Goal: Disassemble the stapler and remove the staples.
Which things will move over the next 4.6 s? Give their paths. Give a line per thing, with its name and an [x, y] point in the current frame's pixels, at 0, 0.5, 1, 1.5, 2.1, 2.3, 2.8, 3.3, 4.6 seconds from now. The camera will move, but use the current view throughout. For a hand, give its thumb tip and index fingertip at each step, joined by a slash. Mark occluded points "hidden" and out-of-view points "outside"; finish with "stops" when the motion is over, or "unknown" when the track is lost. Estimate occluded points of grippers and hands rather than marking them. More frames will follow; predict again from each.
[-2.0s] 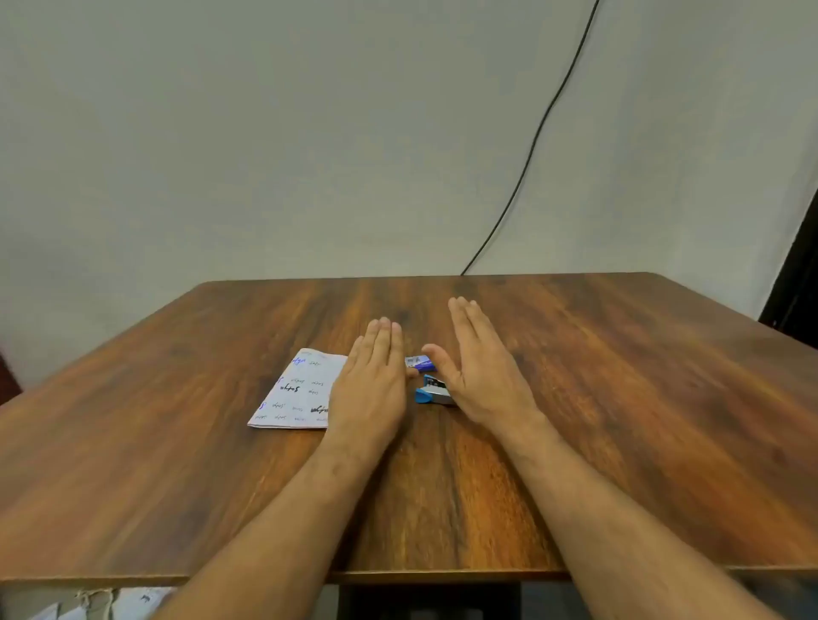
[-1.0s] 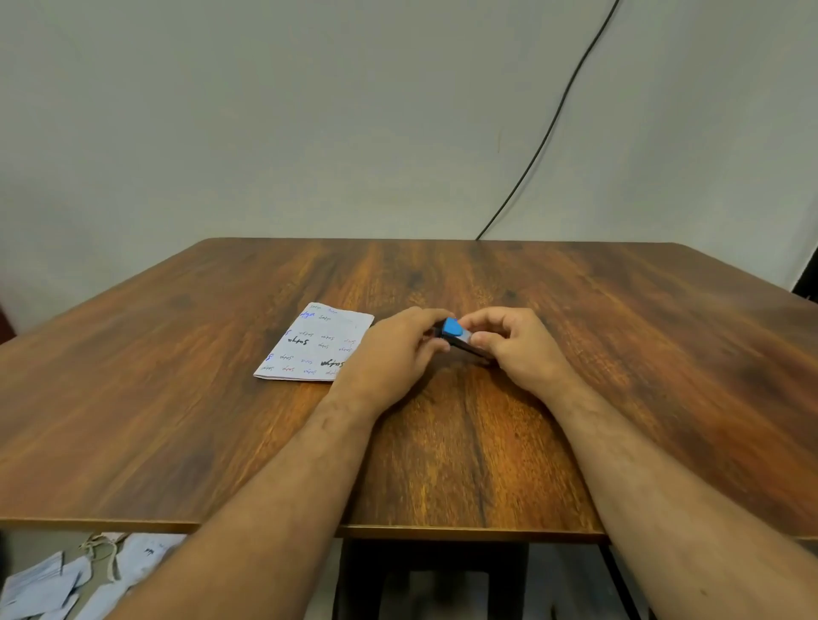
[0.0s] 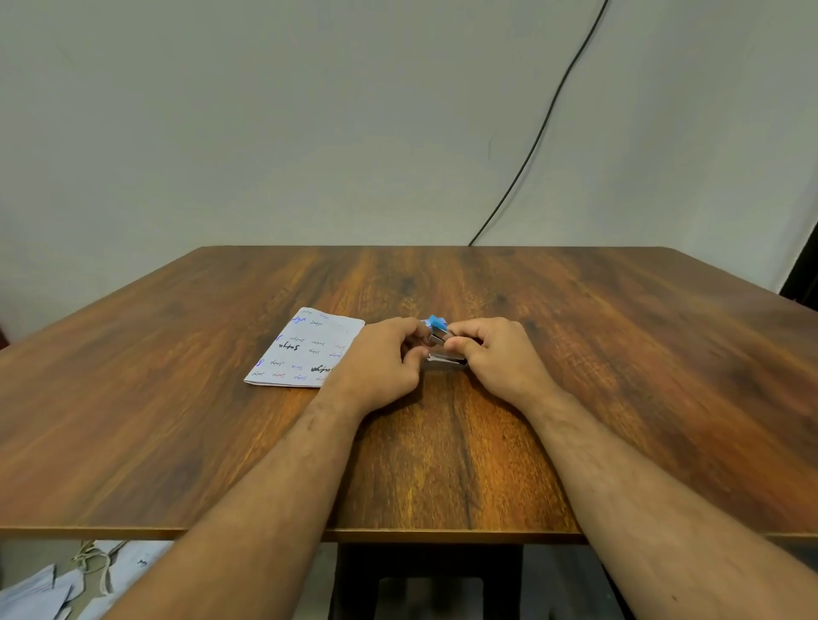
small blue and metal stapler: [446, 344] [444, 345] [442, 346] [432, 343] [429, 345] [440, 347] [450, 352] [451, 356] [464, 352]
left hand: [423, 348]/[430, 338] [421, 352]/[433, 339] [429, 331]/[431, 318] [421, 341]/[416, 338] [408, 345]/[413, 336] [412, 346]/[419, 341] [409, 345]/[416, 343] [403, 355]/[418, 351] [425, 362]/[423, 355]
right hand: [447, 338]/[440, 348] [447, 340]/[440, 349] [442, 338]/[433, 322] [432, 341]/[423, 322] [429, 336]/[422, 325] [449, 321]/[445, 290] [488, 327]/[477, 315] [489, 336]/[472, 338] [428, 351]/[430, 355]

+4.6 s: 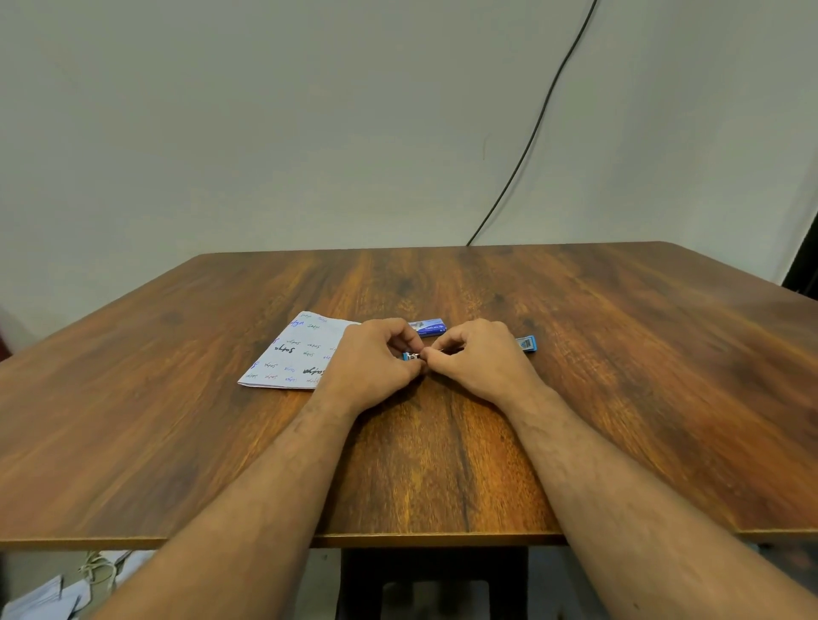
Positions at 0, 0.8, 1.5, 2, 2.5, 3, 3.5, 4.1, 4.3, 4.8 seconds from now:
small blue and metal stapler: [460, 352] [444, 349] [434, 342] stops
left hand: [422, 363]/[420, 356] [417, 352]/[415, 328] [404, 333]/[396, 332] [401, 333]/[396, 315] [402, 332]/[395, 324] [415, 340]/[409, 329] [411, 332]/[402, 321] [412, 330]/[394, 317] [414, 329]/[400, 302] [410, 331]/[415, 310]
right hand: [424, 351]/[427, 356] [457, 341]/[454, 359] [445, 341]/[438, 339] [445, 339]/[440, 339] [443, 340]/[440, 340] [440, 336]/[437, 340] [438, 338]/[436, 342] [436, 336]/[431, 333] [437, 337]/[426, 342] [447, 335]/[441, 337]

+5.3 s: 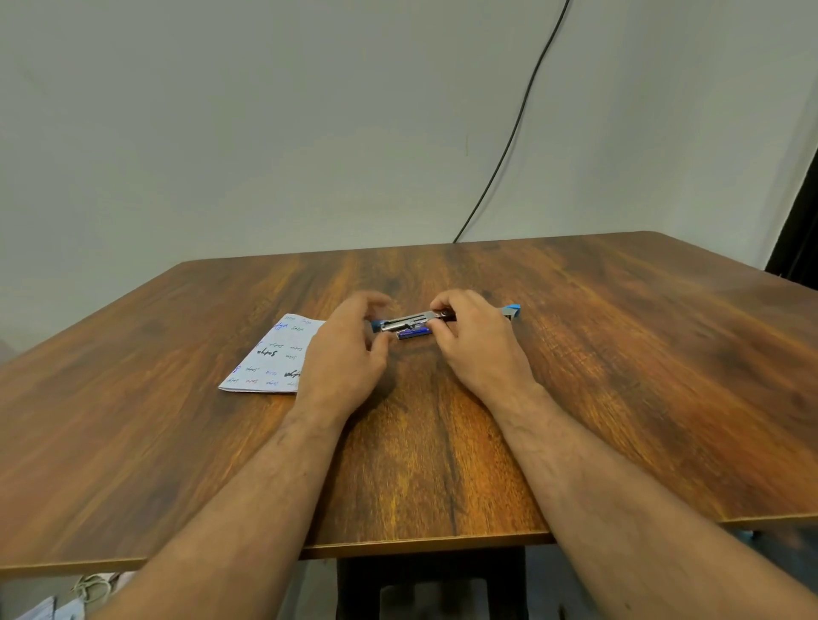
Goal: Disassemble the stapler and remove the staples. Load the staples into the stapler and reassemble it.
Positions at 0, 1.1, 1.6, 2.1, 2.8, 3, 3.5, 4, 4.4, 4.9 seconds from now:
small blue and metal stapler: [432, 317] [425, 345] [408, 349] [499, 337] stops
small blue and white staple box: [413, 331] [413, 331] [413, 331] [413, 324] [399, 338] [401, 350] [409, 345] [404, 346] [400, 344] [390, 342]
left hand: [389, 332]/[392, 302] [390, 337]/[398, 336] [381, 339]/[395, 330] [412, 325]/[403, 313] [406, 355]/[405, 324] [398, 358]/[410, 333] [392, 351]/[410, 332] [383, 348]/[405, 331] [430, 358]/[414, 324] [410, 349]/[408, 321]
right hand: [431, 317]/[431, 311] [436, 333]/[418, 311] [403, 358]/[403, 355] [421, 331]/[420, 333] [436, 318]/[431, 324] [427, 330]/[420, 338] [437, 316]/[429, 322] [425, 322]/[419, 324] [421, 334]/[415, 337] [437, 325]/[429, 326]

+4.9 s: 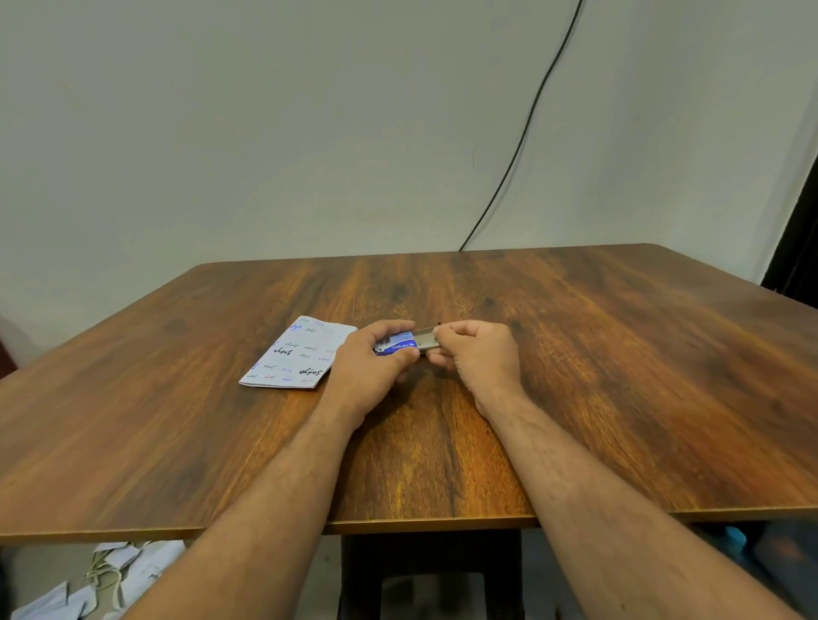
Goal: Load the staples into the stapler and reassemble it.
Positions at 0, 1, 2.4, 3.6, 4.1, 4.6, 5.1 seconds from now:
small blue and white staple box: [399, 343] [400, 351] [385, 331] [399, 341] [400, 342] [388, 332] [382, 328]
left hand: [416, 351]/[415, 324] [425, 363]/[421, 343] [380, 338]/[377, 308] [393, 338]/[404, 328] [395, 340]/[406, 328] [380, 330]/[383, 315] [375, 326]/[373, 311]
right hand: [442, 328]/[435, 329] [429, 347]/[423, 350] [415, 355]/[397, 345] [409, 352]/[406, 347] [410, 351]/[405, 348] [425, 324]/[418, 321] [417, 331]/[408, 328]

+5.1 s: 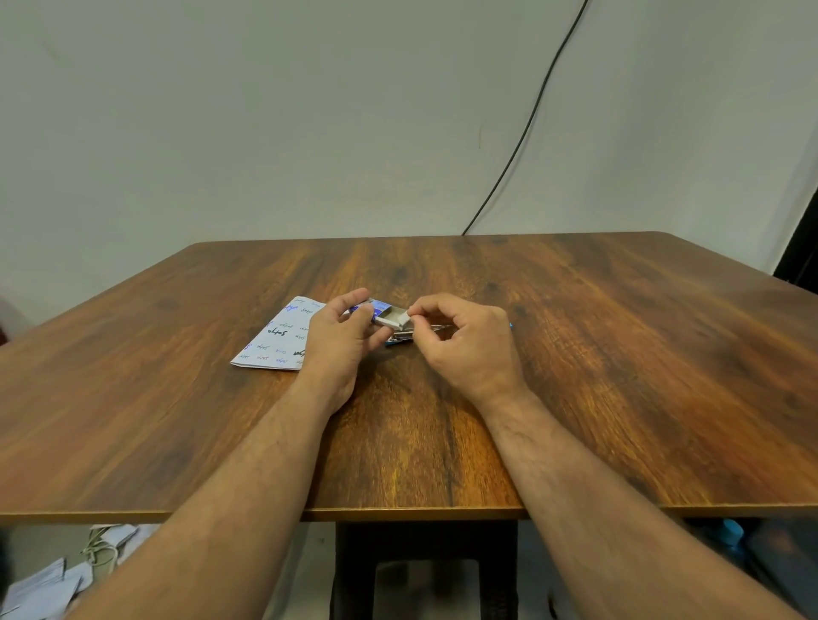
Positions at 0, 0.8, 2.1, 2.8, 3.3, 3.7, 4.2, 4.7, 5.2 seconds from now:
small blue and white staple box: [381, 311] [376, 307] [385, 311] [372, 313] [402, 308] hidden hidden hidden hidden
left hand: [373, 308]/[371, 293] [401, 327]/[370, 288] [411, 330]/[378, 297] [392, 310]/[357, 292] [417, 310]/[397, 300] [420, 317]/[438, 300] [420, 323]/[430, 310] [416, 322]/[419, 314] [414, 319]/[421, 309]
right hand: [417, 313]/[408, 310] [421, 311]/[411, 309] [420, 317]/[411, 316] [434, 322]/[428, 317] [429, 317]/[419, 318] [436, 314]/[436, 304] [429, 312]/[426, 313] [424, 315]/[419, 312] [428, 312]/[423, 305]

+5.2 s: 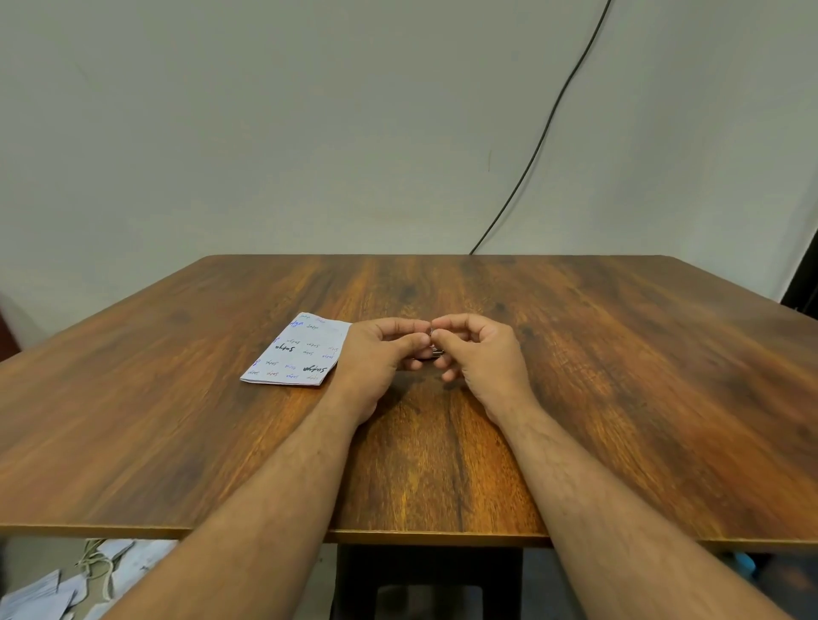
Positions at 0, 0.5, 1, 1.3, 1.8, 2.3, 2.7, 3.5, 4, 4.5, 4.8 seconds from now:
left hand: [424, 339]/[431, 329] [423, 337]/[416, 315] [412, 332]/[400, 302] [394, 339]/[402, 314] [420, 351]/[420, 347] stops
right hand: [438, 332]/[434, 325] [432, 333]/[426, 326] [425, 320]/[418, 314] [438, 334]/[430, 330] [440, 341]/[434, 335] [446, 342]/[436, 337] [444, 346]/[435, 342] [456, 350]/[435, 343] [464, 339]/[445, 325] [439, 344]/[432, 343] [442, 346]/[432, 345]

